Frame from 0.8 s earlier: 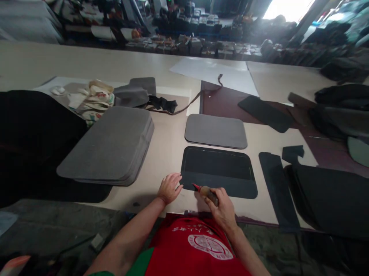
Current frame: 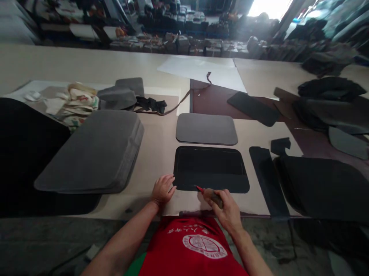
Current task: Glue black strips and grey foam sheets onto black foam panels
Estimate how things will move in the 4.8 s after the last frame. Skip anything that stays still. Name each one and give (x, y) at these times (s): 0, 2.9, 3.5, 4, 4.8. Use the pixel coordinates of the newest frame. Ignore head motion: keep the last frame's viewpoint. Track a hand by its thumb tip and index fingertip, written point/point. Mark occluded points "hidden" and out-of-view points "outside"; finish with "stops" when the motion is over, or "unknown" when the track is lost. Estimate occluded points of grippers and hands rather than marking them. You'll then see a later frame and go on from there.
glue bottle with red nozzle: (212, 196) (243, 136) stops
left hand: (174, 186)/(175, 178) (171, 188)/(170, 176) (114, 182)/(108, 179) (113, 184)/(111, 184) (108, 183)/(110, 186)
right hand: (211, 200)/(212, 195) (217, 170)/(219, 169) (185, 190)/(186, 190) (183, 195)/(185, 195) (181, 194)/(183, 196)

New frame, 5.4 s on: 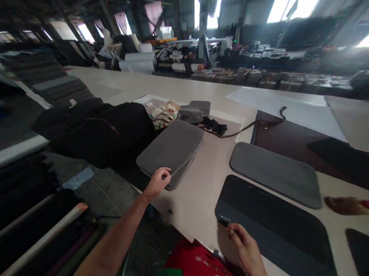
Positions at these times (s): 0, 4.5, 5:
grey foam sheet: (171, 148) (264, 249) outside
left hand: (170, 176)/(168, 179) (224, 208)/(216, 201) (227, 222)/(219, 211)
right hand: (229, 229)/(228, 231) outside outside

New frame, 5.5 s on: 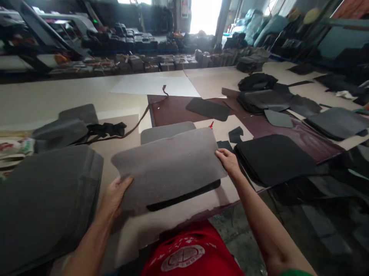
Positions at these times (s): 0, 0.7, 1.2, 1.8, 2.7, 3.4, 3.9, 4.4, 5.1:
grey foam sheet: (170, 167) (180, 176) (180, 177) (179, 177) (184, 177) (184, 178) (182, 177) stops
left hand: (133, 178)/(133, 175) (147, 186)/(145, 190) (149, 190)/(146, 192) (150, 191)/(146, 195) (147, 193)/(146, 197) (147, 192)/(145, 194) (168, 188)/(168, 181) (167, 182)/(165, 170) (166, 181)/(165, 170)
right hand: (216, 152)/(215, 153) (212, 164)/(213, 167) (212, 166)/(214, 168) (212, 167)/(214, 169) (213, 168)/(217, 166) (213, 168)/(217, 167) (213, 167)/(216, 167) (214, 165)/(215, 166) (190, 168)/(190, 157)

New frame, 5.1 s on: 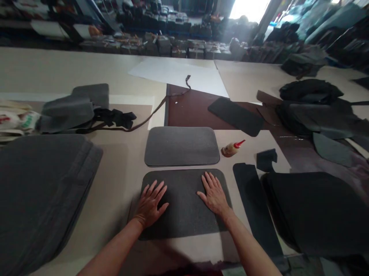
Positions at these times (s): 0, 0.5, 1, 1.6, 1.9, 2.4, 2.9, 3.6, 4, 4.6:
grey foam sheet: (184, 202) (184, 202) (184, 202) (184, 202) (184, 202) (184, 202) (184, 202) (184, 202) (185, 204) (187, 214)
left hand: (166, 202)/(168, 187) (166, 201)/(168, 187) (166, 203)/(166, 186) (159, 190)/(146, 180) (193, 206)/(194, 190) (193, 198)/(192, 180) (166, 188)/(166, 176) (140, 227)/(141, 211) (140, 217)/(135, 211) (135, 237)/(138, 230)
right hand: (198, 192)/(202, 176) (204, 184)/(212, 172) (209, 194)/(216, 182) (209, 194)/(216, 182) (209, 193)/(216, 182) (209, 193)/(216, 182) (209, 193)/(216, 182) (228, 195)/(233, 187) (224, 195)/(228, 196) (232, 205)/(225, 197)

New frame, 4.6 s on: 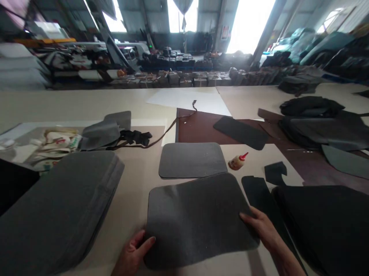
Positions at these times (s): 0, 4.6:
grey foam sheet: (199, 220) (191, 161)
black foam panel: (326, 226) (355, 223)
left hand: (154, 237)/(155, 235) (168, 203)/(166, 195)
right hand: (241, 213)/(235, 207) outside

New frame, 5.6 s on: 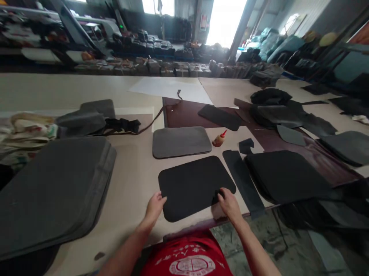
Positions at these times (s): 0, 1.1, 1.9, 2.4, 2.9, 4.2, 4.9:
glue bottle with red nozzle: (219, 140) (219, 140) (212, 159) (205, 177) (188, 189) (169, 193) (168, 164)
black foam panel: (195, 186) (189, 180) (192, 180) stops
left hand: (166, 195)/(163, 192) (179, 204)/(176, 191) (180, 206)/(176, 190) (182, 207)/(177, 192) (193, 215)/(184, 196) (194, 218)/(184, 197) unknown
right hand: (219, 195)/(217, 190) (226, 167)/(226, 166) unknown

